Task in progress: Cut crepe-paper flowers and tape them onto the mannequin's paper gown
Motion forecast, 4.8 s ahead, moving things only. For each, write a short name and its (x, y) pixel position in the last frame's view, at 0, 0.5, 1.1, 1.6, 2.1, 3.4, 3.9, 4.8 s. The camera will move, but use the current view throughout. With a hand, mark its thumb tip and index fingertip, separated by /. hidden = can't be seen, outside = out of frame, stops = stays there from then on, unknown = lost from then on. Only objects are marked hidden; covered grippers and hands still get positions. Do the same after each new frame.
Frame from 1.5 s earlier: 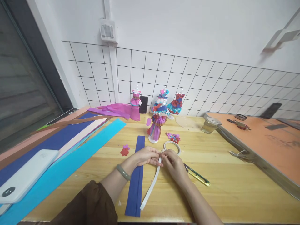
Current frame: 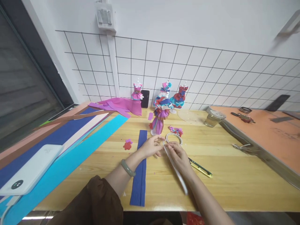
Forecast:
white tape strip: (176, 171) (172, 172) (174, 172) (172, 170) (170, 172) (166, 169) stops
yellow and black utility knife: (200, 167) (200, 167) (200, 167) (200, 167) (190, 162) (174, 149) (173, 148) (181, 152)
left hand: (164, 148)/(165, 140) (165, 149)/(164, 137) (164, 145)/(165, 144) (164, 143)/(165, 145) (165, 148)/(166, 144) (168, 151)/(166, 144) (167, 154)/(167, 145) (167, 155)/(166, 142)
right hand: (169, 146)/(164, 146) (168, 147)/(163, 146) (169, 147)/(163, 143) (169, 148)/(163, 142) (188, 163)/(183, 158) (170, 148)/(167, 147) (169, 147)/(167, 149) (179, 151)/(176, 147)

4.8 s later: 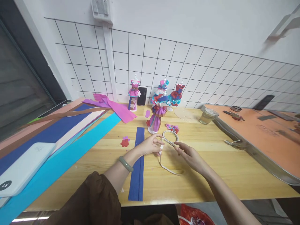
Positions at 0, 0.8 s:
yellow and black utility knife: (178, 148) (200, 159)
right hand: (176, 148)/(173, 144) (168, 141)/(168, 142)

